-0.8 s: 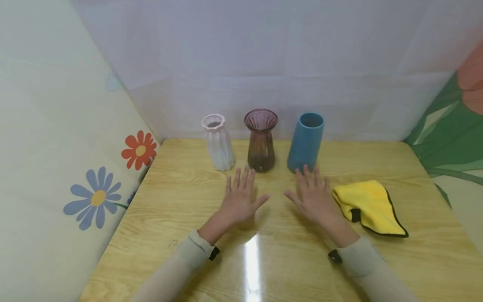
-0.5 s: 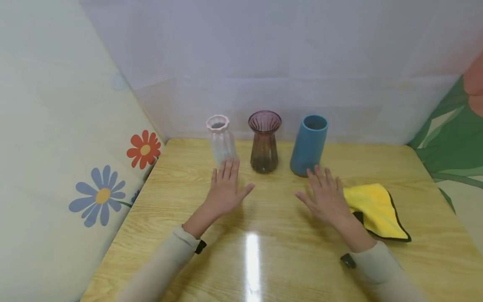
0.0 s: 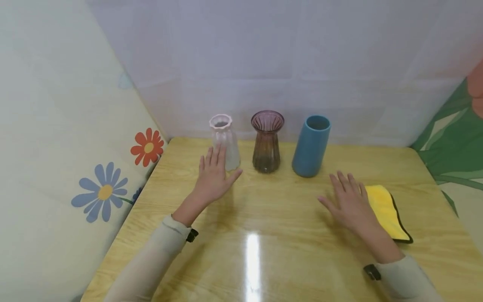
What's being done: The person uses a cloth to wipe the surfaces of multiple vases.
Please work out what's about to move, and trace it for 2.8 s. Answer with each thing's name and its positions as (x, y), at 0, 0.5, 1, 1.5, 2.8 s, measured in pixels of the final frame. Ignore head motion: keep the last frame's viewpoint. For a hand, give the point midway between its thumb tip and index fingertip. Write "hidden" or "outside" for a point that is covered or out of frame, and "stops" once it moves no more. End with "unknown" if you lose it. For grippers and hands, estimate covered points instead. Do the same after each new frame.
yellow cloth with black trim: (383, 211) (383, 211) (383, 211) (383, 211) (362, 204)
left hand: (224, 157) (215, 148) (209, 140) (210, 131) (213, 125)
right hand: (317, 186) (330, 190) (337, 196) (341, 201) (348, 211)

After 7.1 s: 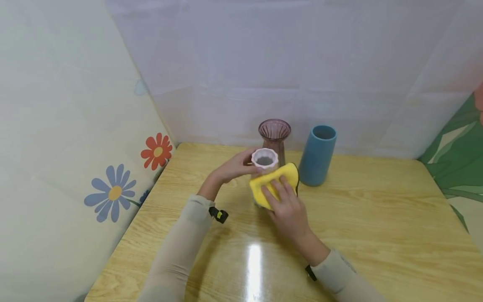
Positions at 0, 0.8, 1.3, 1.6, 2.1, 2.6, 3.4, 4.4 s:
pink-white ribbed vase: (264, 169) (265, 176) (266, 177) (267, 178) (263, 178) (260, 184) (263, 169) (265, 175)
yellow cloth with black trim: (274, 185) (274, 195) (273, 200) (274, 202) (283, 194) (279, 181) (276, 183) (274, 194)
right hand: (256, 195) (257, 205) (258, 211) (260, 213) (277, 200) (270, 190) (261, 194) (258, 206)

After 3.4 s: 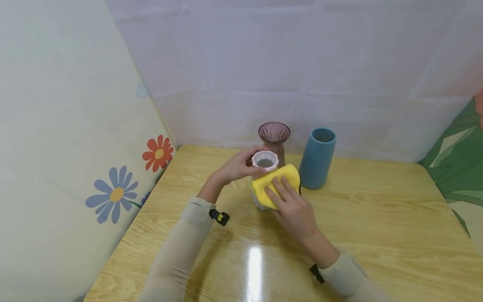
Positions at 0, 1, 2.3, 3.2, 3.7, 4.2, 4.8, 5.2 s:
yellow cloth with black trim: (275, 185) (273, 196) (272, 204) (279, 191) (272, 186) (271, 191) (270, 199) (269, 202)
right hand: (260, 196) (258, 208) (257, 218) (273, 201) (259, 197) (257, 204) (256, 213) (256, 217)

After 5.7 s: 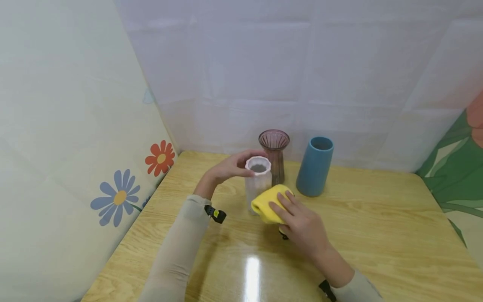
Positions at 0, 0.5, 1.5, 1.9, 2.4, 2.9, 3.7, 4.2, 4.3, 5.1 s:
yellow cloth with black trim: (272, 204) (272, 186) (268, 194) (267, 198) (267, 202) (266, 207) (271, 200) (268, 183) (267, 185) (266, 190)
right hand: (267, 213) (266, 195) (255, 209) (254, 212) (255, 217) (254, 220) (265, 201) (261, 192) (258, 195) (254, 205)

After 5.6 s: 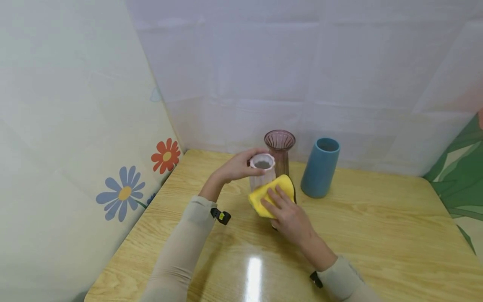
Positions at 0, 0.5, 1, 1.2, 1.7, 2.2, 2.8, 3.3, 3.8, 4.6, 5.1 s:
pink-white ribbed vase: (262, 180) (262, 181) (262, 183) (261, 182) (256, 181) (259, 176) (261, 178) (261, 180) (261, 181) (257, 183) (253, 188)
yellow cloth with black trim: (271, 195) (270, 201) (270, 207) (268, 210) (271, 193) (269, 190) (268, 194) (268, 199) (268, 203) (276, 197) (269, 186)
right hand: (258, 209) (256, 215) (256, 220) (258, 219) (267, 196) (257, 200) (257, 205) (256, 210) (255, 215) (271, 200) (264, 192)

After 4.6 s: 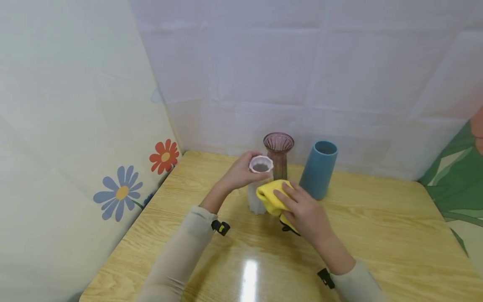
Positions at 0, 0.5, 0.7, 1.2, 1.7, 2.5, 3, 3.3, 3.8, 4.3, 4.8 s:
yellow cloth with black trim: (275, 198) (269, 186) (267, 188) (267, 192) (267, 197) (266, 206) (267, 213) (274, 197) (268, 185) (267, 189) (268, 194)
left hand: (258, 166) (253, 165) (253, 166) (252, 166) (253, 166) (252, 166) (250, 164) (249, 163) (250, 166) stops
right hand: (270, 200) (264, 193) (257, 200) (255, 206) (254, 210) (253, 218) (261, 215) (269, 200) (262, 195) (255, 202) (255, 207)

